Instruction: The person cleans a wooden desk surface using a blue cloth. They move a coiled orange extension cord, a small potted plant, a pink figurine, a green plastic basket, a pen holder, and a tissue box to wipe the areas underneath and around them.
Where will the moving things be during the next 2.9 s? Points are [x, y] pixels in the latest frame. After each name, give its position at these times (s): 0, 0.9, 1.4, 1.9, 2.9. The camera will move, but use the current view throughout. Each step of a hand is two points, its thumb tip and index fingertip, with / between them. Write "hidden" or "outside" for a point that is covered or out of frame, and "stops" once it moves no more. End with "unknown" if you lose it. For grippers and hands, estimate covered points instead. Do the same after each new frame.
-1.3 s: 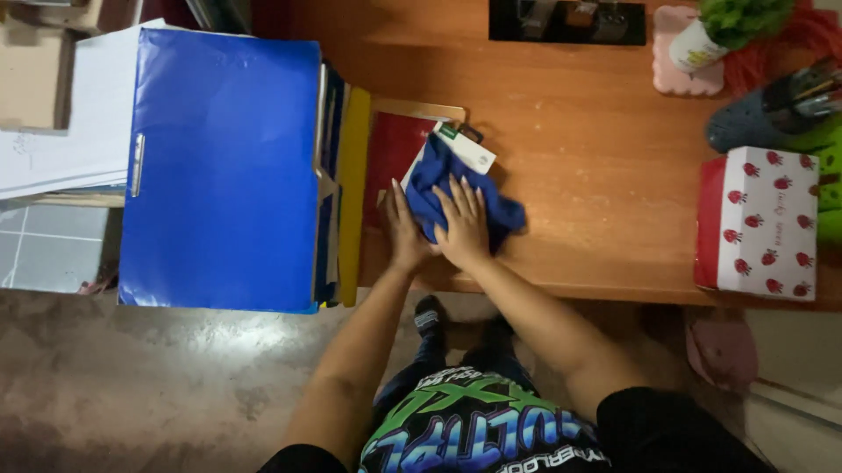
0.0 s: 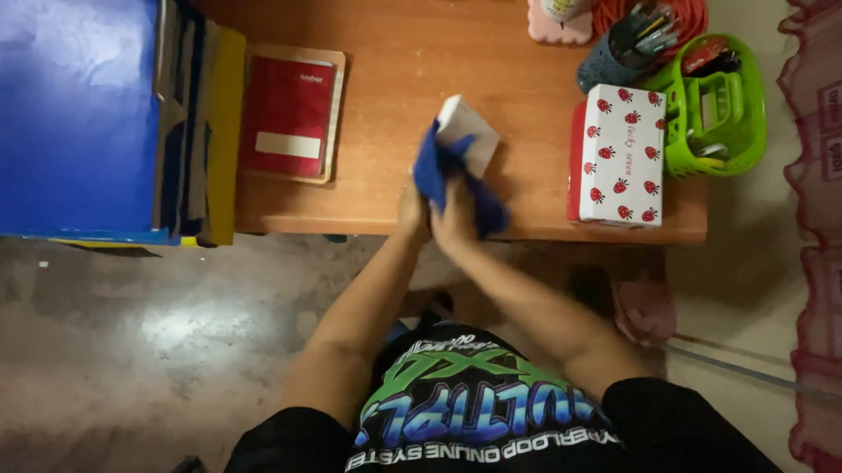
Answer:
blue cloth: [454, 181] [439, 169] [494, 140] [442, 186] [454, 220]
small white and green box: [458, 145] [444, 159] [437, 159] [449, 164] [465, 149]
left hand: [409, 169]/[427, 177] [405, 190]/[411, 206] [410, 178]/[415, 201] [410, 190]/[412, 209] [449, 190]/[440, 183]
right hand: [431, 202]/[447, 181] [421, 198]/[417, 159] [475, 138]/[496, 123] [423, 210]/[424, 185] [444, 220]/[461, 202]

